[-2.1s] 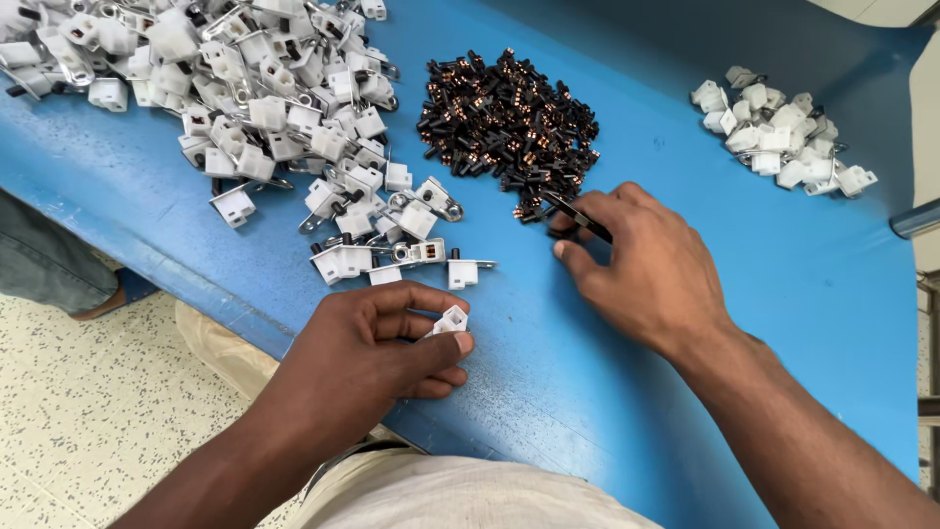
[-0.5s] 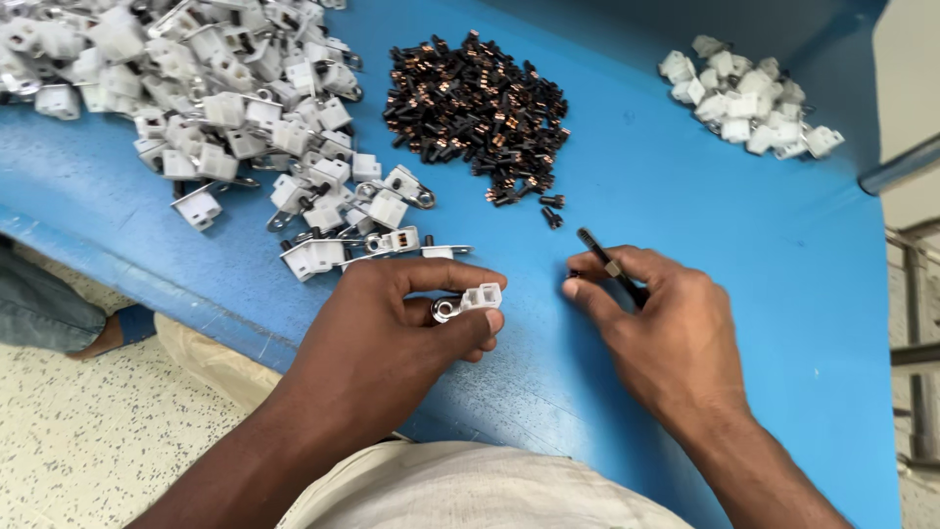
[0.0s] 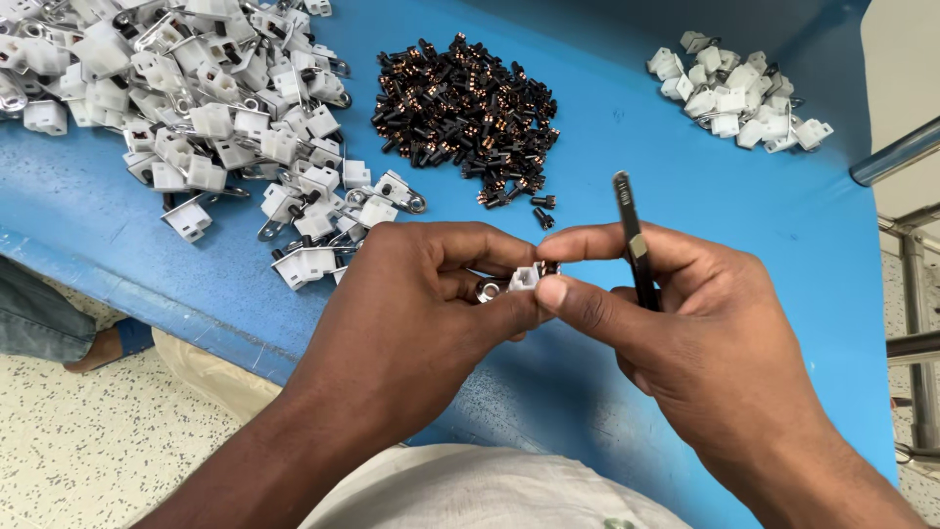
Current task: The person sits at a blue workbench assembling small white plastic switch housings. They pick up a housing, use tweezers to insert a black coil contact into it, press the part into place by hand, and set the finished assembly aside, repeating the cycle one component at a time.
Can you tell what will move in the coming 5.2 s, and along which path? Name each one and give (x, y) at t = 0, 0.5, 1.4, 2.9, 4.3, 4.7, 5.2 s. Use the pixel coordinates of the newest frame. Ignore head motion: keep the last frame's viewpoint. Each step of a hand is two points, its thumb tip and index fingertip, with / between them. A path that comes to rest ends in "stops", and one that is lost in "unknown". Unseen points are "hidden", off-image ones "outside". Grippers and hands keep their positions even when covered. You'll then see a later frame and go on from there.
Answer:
black tweezers: (639, 257) (735, 216) (718, 166) (604, 269) (654, 251) (684, 298) (776, 167)
white switch housing: (519, 282) (534, 287) (552, 289) (534, 299) hidden hidden hidden
white switch housing: hidden hidden hidden hidden (531, 291) (538, 286) (570, 274)
black coil contact: (548, 269) (550, 284) (574, 283) hidden hidden hidden hidden
black coil contact: (543, 219) (543, 219) (543, 219) (543, 219) (558, 290) (556, 279) (597, 268)
left hand: (542, 303)/(537, 284) (554, 314)/(541, 297) (572, 315)/(558, 302) (552, 331)/(544, 300) (564, 307)/(567, 286) (557, 315)/(546, 299) (589, 306)/(577, 275)
right hand: (557, 293)/(564, 263) (749, 183)/(700, 190) (678, 141)/(668, 131) (549, 275)/(559, 320) (585, 297)/(625, 316) (650, 246)/(648, 279) (767, 158)/(703, 191)

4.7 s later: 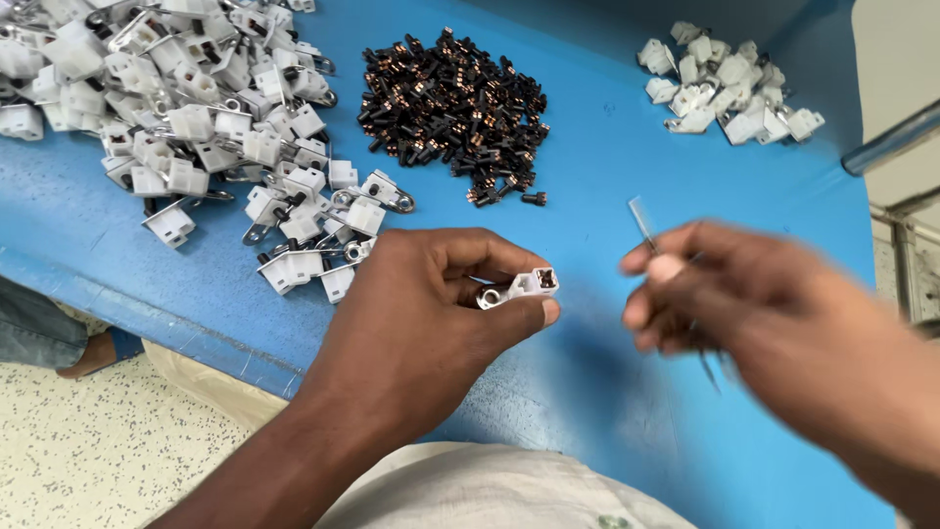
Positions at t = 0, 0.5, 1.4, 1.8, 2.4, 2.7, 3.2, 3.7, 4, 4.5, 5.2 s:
black tweezers: (676, 294) (766, 161) (768, 183) (720, 188) (710, 176) (639, 228) (681, 226) (677, 271) (674, 291) (789, 166) (714, 184)
white switch housing: (529, 285) (560, 273) (565, 288) (539, 297) (639, 200) hidden hidden hidden hidden hidden hidden
white switch housing: hidden hidden hidden hidden (461, 299) (484, 309) (501, 280) (529, 292) (529, 278) (568, 268) (525, 290)
black coil contact: (546, 278) (586, 267) (591, 280) hidden hidden hidden hidden hidden hidden hidden hidden
black coil contact: (535, 198) (535, 198) (535, 198) (535, 198) (535, 198) (535, 198) (567, 242) (566, 286) (550, 277) (592, 267) hidden
left hand: (548, 314)/(538, 298) (579, 305)/(568, 273) (602, 311)/(585, 294) (553, 328)/(547, 310) (527, 282)/(512, 237) (482, 340)/(477, 333) (505, 309)/(504, 300) (543, 319)/(546, 296) (542, 305)/(536, 285) (582, 290)/(577, 279) (529, 301)/(511, 281)
right hand: (641, 242)/(640, 274) (756, 153)/(693, 187) (696, 129)/(727, 124) (711, 185)/(720, 183) (655, 221)/(661, 210) (564, 259)/(575, 233) (589, 267)/(611, 252) (590, 311)/(608, 302) (630, 275)/(614, 279) (812, 146)/(779, 132) (729, 165)/(712, 164)

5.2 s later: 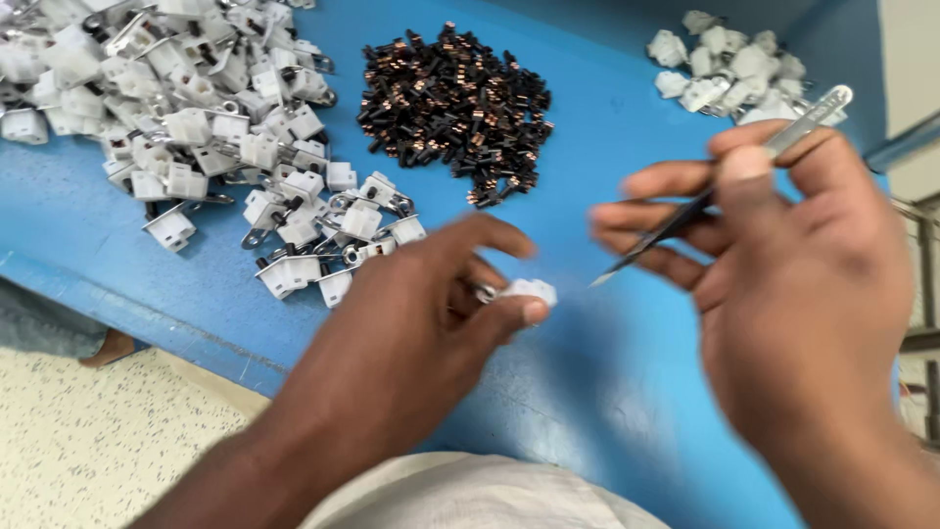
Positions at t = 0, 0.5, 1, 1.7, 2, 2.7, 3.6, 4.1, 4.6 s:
black tweezers: (723, 187) (744, 68) (568, 222) (595, 202) (555, 196) (642, 272) (722, 281) (812, 196) (728, 269)
white switch housing: (526, 294) (711, 100) hidden hidden hidden hidden hidden hidden hidden
white switch housing: hidden (461, 320) (466, 299) (474, 314) (477, 303) (544, 317) (558, 283) (578, 308) (571, 329)
black coil contact: hidden hidden hidden (544, 225) (531, 219) (590, 280) (577, 270) (574, 304) hidden
left hand: (529, 306)/(512, 284) (432, 261)/(387, 233) (475, 297)/(467, 316) (487, 319)/(483, 343) (490, 309)/(481, 337) (564, 348)/(551, 335) (577, 314)/(570, 299) (592, 345)/(583, 327) (582, 364)/(577, 347)
right hand: (738, 167)/(721, 165) (700, 107)/(720, 86) (525, 246)/(512, 244) (555, 238)/(553, 211) (525, 237)/(536, 214) (602, 294)/(604, 278) (613, 300)/(615, 263) (826, 165)/(784, 181) (676, 234)/(695, 215)

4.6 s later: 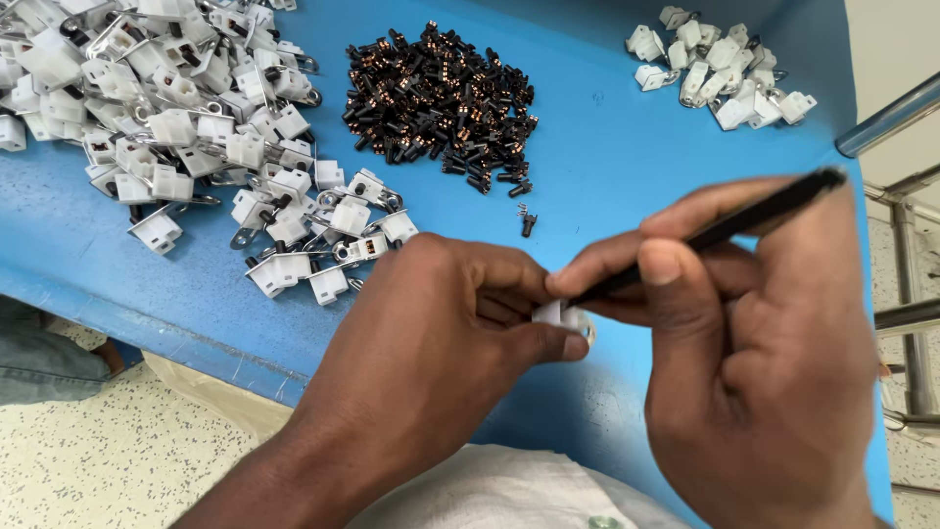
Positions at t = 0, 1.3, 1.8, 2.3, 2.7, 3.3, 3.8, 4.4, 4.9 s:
black tweezers: (705, 240) (685, 120) (581, 194) (570, 172) (710, 304) (710, 302) (764, 339) (811, 320) (854, 378)
white switch housing: (561, 316) (601, 139) hidden hidden hidden hidden hidden hidden hidden
white switch housing: hidden hidden (481, 310) (487, 317) (488, 298) (489, 268) (543, 338) (579, 464) (633, 412)
black coil contact: (529, 225) (529, 225) (529, 225) (529, 225) (537, 260) (598, 269) (699, 375) (750, 344) (737, 402)
tiny metal spring: (523, 210) (523, 210) (523, 210) (578, 238) (626, 262) (620, 266) hidden hidden hidden
left hand: (572, 347)/(567, 332) (556, 241)/(533, 219) (502, 304)/(490, 315) (505, 264)/(511, 302) (540, 275)/(518, 261) (576, 271)/(579, 288) (657, 348)/(651, 368) (624, 396)/(610, 434) (675, 452)/(662, 404)
right hand: (654, 208)/(672, 190) (612, 156)/(616, 148) (529, 235)/(562, 222) (531, 210)/(550, 209) (638, 257)/(628, 273) (639, 251)/(614, 266) (691, 320)/(664, 337) (722, 346)/(733, 330) (718, 366)/(725, 357)

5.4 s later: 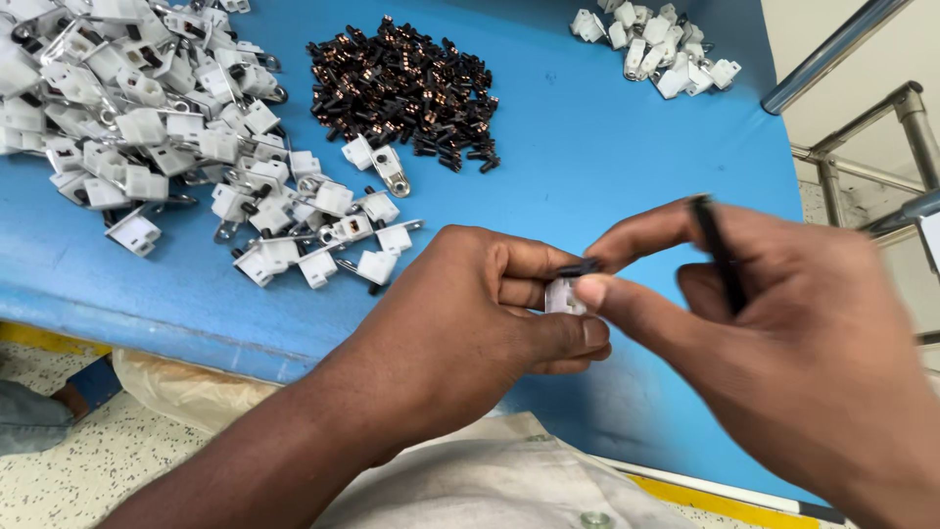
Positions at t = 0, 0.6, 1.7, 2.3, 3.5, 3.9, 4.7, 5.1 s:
black tweezers: (727, 272) (730, 258) (769, 155) (706, 139) (521, 140) (555, 143) (657, 200) (659, 189)
white switch housing: (566, 297) (586, 290) (596, 266) (718, 72) hidden hidden hidden hidden
white switch housing: hidden hidden hidden (454, 229) (438, 272) (475, 254) (512, 226) (513, 213)
black coil contact: (577, 269) (593, 279) (603, 254) hidden hidden hidden hidden hidden
black coil contact: hidden hidden hidden hidden (479, 153) (510, 176) (531, 229) (527, 220)
left hand: (612, 334)/(614, 302) (620, 335)/(620, 308) (640, 311)/(622, 270) (455, 283)/(452, 252) (476, 290)/(469, 291) (503, 287)/(491, 280) (529, 268)/(514, 257) (532, 257)/(518, 239)
right hand: (608, 296)/(615, 258) (631, 306)/(650, 271) (752, 125)/(718, 142) (685, 102)/(684, 106) (483, 165)/(502, 158) (500, 182)/(522, 166) (568, 251)/(571, 214) (686, 134)/(661, 136)

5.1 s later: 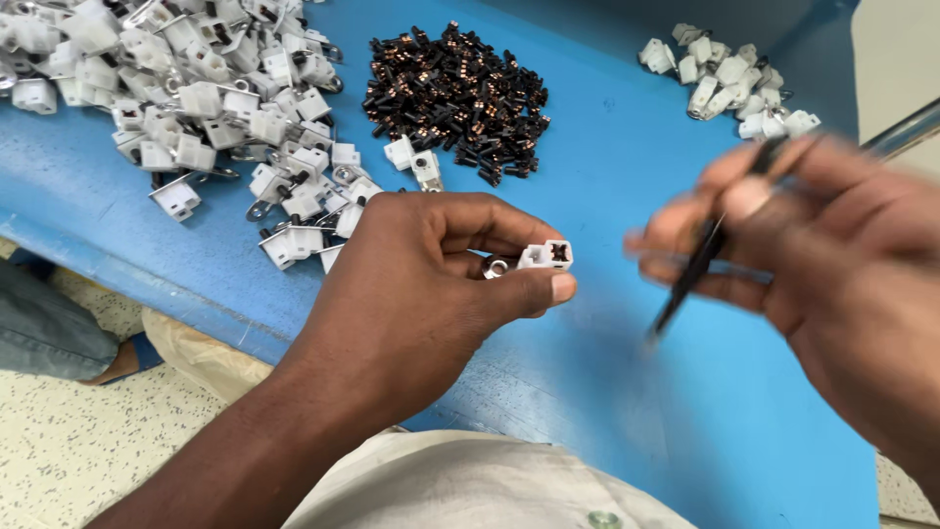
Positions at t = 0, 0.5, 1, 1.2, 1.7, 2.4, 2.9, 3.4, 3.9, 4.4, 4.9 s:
black tweezers: (708, 242) (769, 141) (753, 168) (722, 169) (815, 116) (805, 215) (787, 155) (570, 182) (606, 189) (679, 253) (692, 285)
white switch housing: (540, 257) (564, 261) (563, 271) (553, 273) (765, 118) (746, 116) stops
white switch housing: hidden hidden hidden hidden hidden hidden hidden (419, 279) (446, 299) (479, 296) (529, 282)
black coil contact: (560, 253) (583, 256) hidden hidden hidden hidden hidden hidden hidden hidden hidden
black coil contact: hidden hidden hidden hidden hidden hidden hidden hidden (539, 194) (603, 278) (562, 275)
left hand: (558, 292)/(547, 269) (579, 299)/(566, 282) (586, 301)/(566, 272) (580, 305)/(562, 285) (389, 226)/(365, 196) (426, 210)/(402, 190) (456, 206)/(450, 155) (465, 301)/(450, 285) (476, 327)/(464, 321) (520, 322)/(498, 313) (560, 314)/(559, 296)
right hand: (748, 191)/(720, 187) (869, 74)/(792, 65) (768, 61)/(720, 83) (733, 140)/(730, 148) (753, 128)/(791, 119) (756, 209)/(754, 211) (723, 155)/(739, 176) (505, 197)/(516, 199) (544, 208)/(559, 215) (611, 285)/(633, 303) (598, 258)/(608, 271)

